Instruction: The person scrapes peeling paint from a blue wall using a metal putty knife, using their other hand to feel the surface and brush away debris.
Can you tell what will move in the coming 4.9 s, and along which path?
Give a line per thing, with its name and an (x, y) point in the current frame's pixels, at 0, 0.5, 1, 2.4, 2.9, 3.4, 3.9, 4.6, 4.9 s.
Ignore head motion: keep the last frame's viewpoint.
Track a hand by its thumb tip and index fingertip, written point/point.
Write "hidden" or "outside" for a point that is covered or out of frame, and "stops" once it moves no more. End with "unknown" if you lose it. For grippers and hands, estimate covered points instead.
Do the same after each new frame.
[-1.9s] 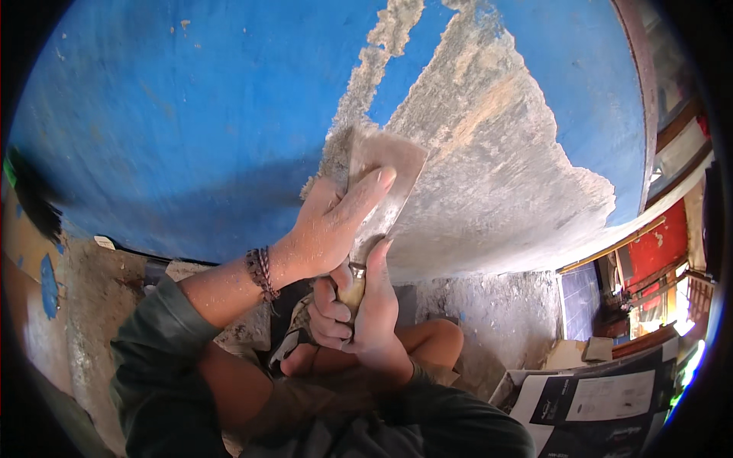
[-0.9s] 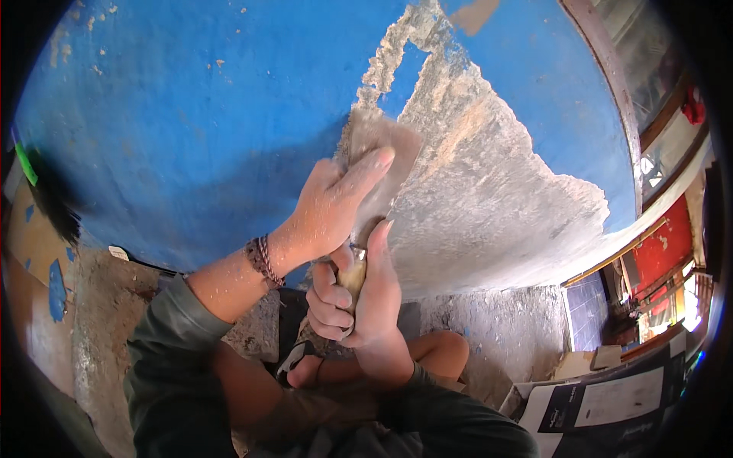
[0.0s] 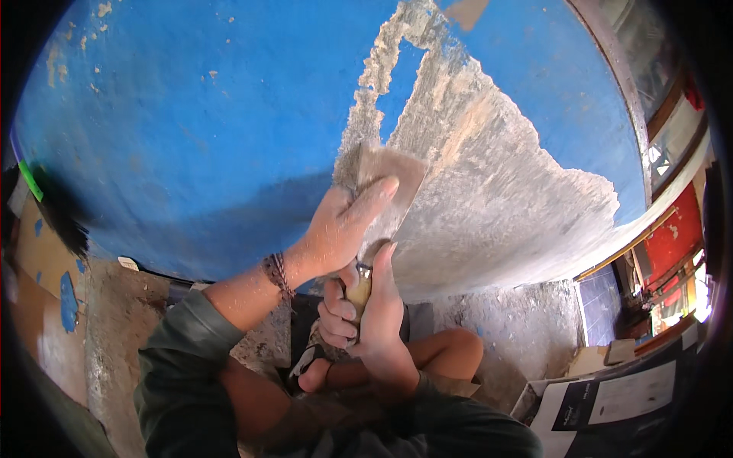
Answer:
metal putty knife with wooden handle: (377, 231) (374, 222) (378, 205) (399, 167) (401, 188) (360, 265) (385, 236) (386, 223) (389, 217)
left hand: (389, 183)/(369, 223) (389, 180)/(384, 198) (385, 151)/(383, 179) (416, 97)/(398, 143) (418, 112)/(391, 167) (369, 230)/(370, 243) (395, 185)/(391, 208) (398, 182)/(405, 171) (401, 164)/(396, 193)
right hand: (397, 246)/(350, 281) (395, 236)/(345, 274) (397, 220)/(346, 260) unknown

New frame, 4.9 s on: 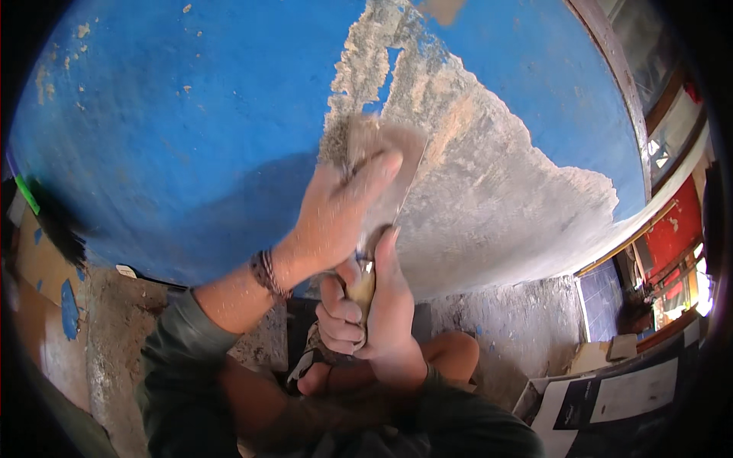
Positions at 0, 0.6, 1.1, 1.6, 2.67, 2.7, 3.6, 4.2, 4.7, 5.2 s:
metal putty knife with wooden handle: (374, 222) (367, 232) (378, 237) (388, 215) (400, 196) (402, 178) (409, 182) (408, 141) (340, 329) (366, 285)
left hand: (385, 167)/(382, 197) (386, 173)/(379, 202) (386, 183)/(390, 191) (405, 148)/(385, 195) (425, 104)/(398, 161) (422, 96)/(393, 154) (440, 106)/(425, 134) (437, 74)/(424, 107) (302, 310)/(280, 311) (369, 317)/(382, 294)
right hand: (398, 235)/(347, 280) (391, 242)/(341, 284) (400, 245)/(350, 289) (414, 226)/(360, 272) (427, 194)/(370, 242) (427, 189)/(370, 237) (443, 187)/(387, 228) (441, 162)/(372, 207) (347, 341)/(346, 343) (382, 319)/(376, 296)

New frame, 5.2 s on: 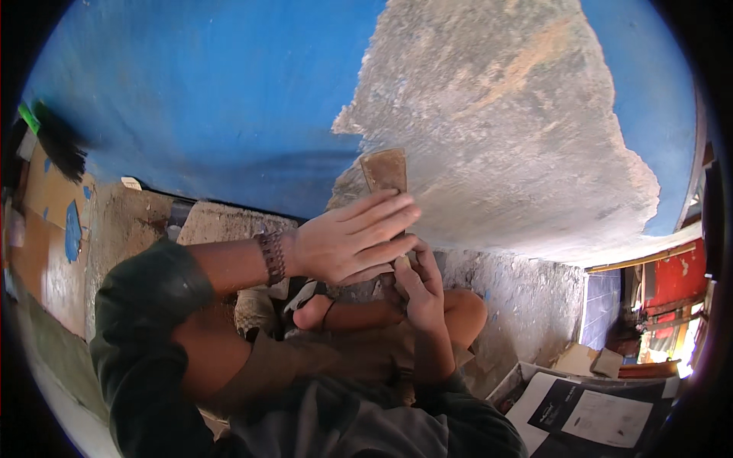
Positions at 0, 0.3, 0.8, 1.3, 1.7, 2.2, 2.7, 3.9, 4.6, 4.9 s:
metal putty knife with wooden handle: (392, 218) (404, 208) (362, 193) (341, 195) (342, 195) (344, 184) (340, 195) (346, 180) (344, 175) (333, 171)
left hand: (390, 256)/(411, 231) (407, 249)/(443, 222) (362, 213)/(382, 199) (353, 215)/(358, 199) (355, 209)/(356, 198) (347, 205)/(360, 190) (354, 208)/(359, 193) (373, 195)/(376, 183) (368, 185)/(372, 173) (368, 185)/(361, 177)
right hand: (401, 260)/(399, 233) (426, 255)/(414, 230) (364, 226)/(335, 241) (341, 229)/(312, 248) (340, 225)/(311, 245) (344, 219)/(311, 240) (345, 221)/(314, 245) (351, 213)/(314, 242) (348, 208)/(305, 236) (340, 207)/(298, 238)

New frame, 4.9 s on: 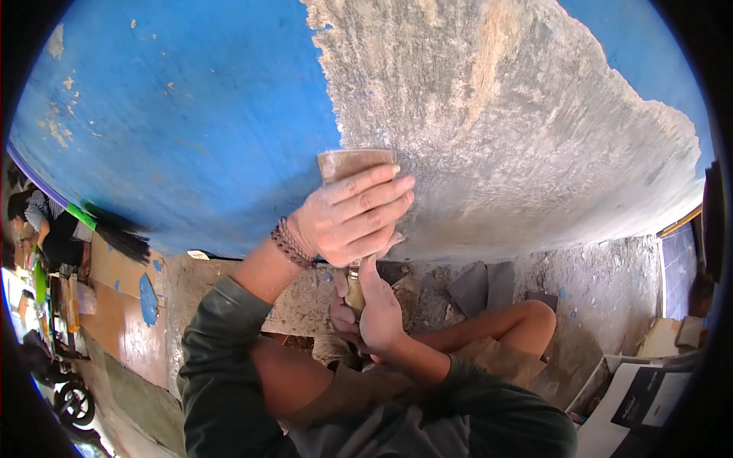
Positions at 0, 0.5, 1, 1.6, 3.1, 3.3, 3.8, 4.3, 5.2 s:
metal putty knife with wooden handle: (356, 224) (351, 242) (353, 237) (353, 235) (353, 225) (359, 233) (358, 215) (360, 219) (359, 232)
left hand: (391, 229)/(382, 224) (380, 238)/(375, 234) (379, 234)/(376, 229) (367, 233)/(373, 225) (388, 224)/(378, 215) (386, 230)/(382, 221) (389, 215)/(385, 203) (400, 214)/(390, 206) (395, 228)/(390, 213)
right hand: (371, 255)/(341, 289) (365, 265)/(340, 296) (366, 262)/(337, 294) (362, 260)/(335, 291) (369, 247)/(342, 278) (374, 252)/(346, 283) (376, 239)/(346, 280) (381, 242)/(351, 282) (375, 248)/(347, 285)

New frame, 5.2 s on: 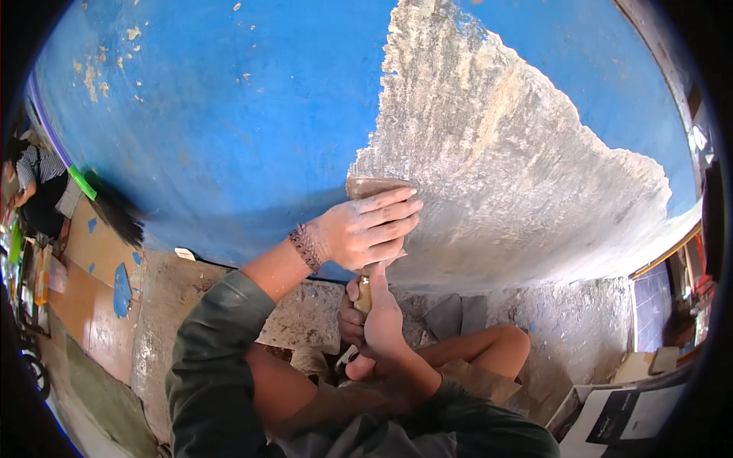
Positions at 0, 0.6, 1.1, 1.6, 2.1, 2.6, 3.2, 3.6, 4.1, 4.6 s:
metal putty knife with wooden handle: (372, 240) (368, 226) (369, 237) (381, 209) (387, 208) (387, 216) (385, 220) (383, 232) (388, 185) (398, 174)
left hand: (403, 240)/(402, 227) (395, 227)/(395, 215) (395, 227)/(398, 217) (412, 211)/(407, 199) (417, 211)/(413, 199) (417, 213)/(418, 200) (421, 219)/(419, 205) (414, 228)/(412, 216) (420, 183)/(421, 173) (431, 175)/(430, 159)
right hand: (384, 256)/(354, 287) (381, 247)/(348, 280) (385, 247)/(349, 281) (399, 231)/(360, 268) (405, 231)/(367, 269) (408, 233)/(370, 270) (411, 234)/(374, 270) (405, 245)/(369, 280) (408, 216)/(362, 255) (416, 202)/(370, 244)

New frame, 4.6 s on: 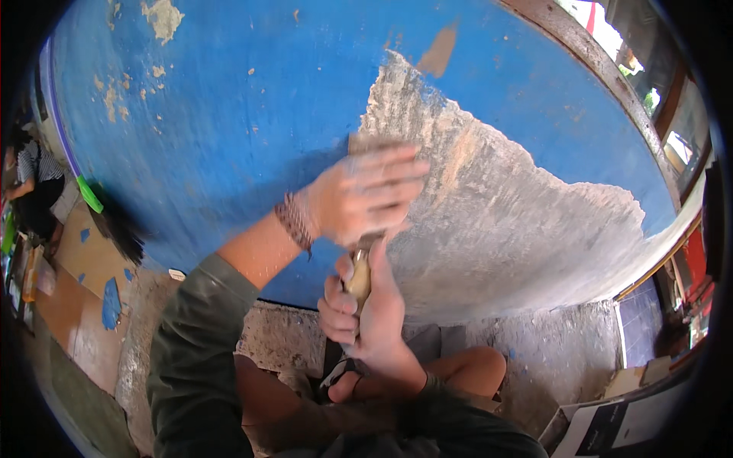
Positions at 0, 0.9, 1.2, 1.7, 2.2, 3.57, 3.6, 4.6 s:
metal putty knife with wooden handle: (370, 218) (364, 245) (366, 212) (364, 223) (373, 174) (377, 162) (382, 157) (382, 148)
left hand: (398, 219)/(397, 205) (397, 226)/(396, 218) (397, 212)/(394, 200) (395, 209)/(391, 196) (409, 163)/(399, 152) (405, 156)/(398, 144) (411, 152)/(404, 140) (421, 145)/(421, 133)
right hand: (384, 241)/(345, 275) (382, 252)/(345, 284) (383, 234)/(342, 268) (382, 232)/(341, 267) (398, 190)/(348, 225) (397, 179)/(346, 217) (401, 177)/(350, 215) (403, 168)/(351, 201)

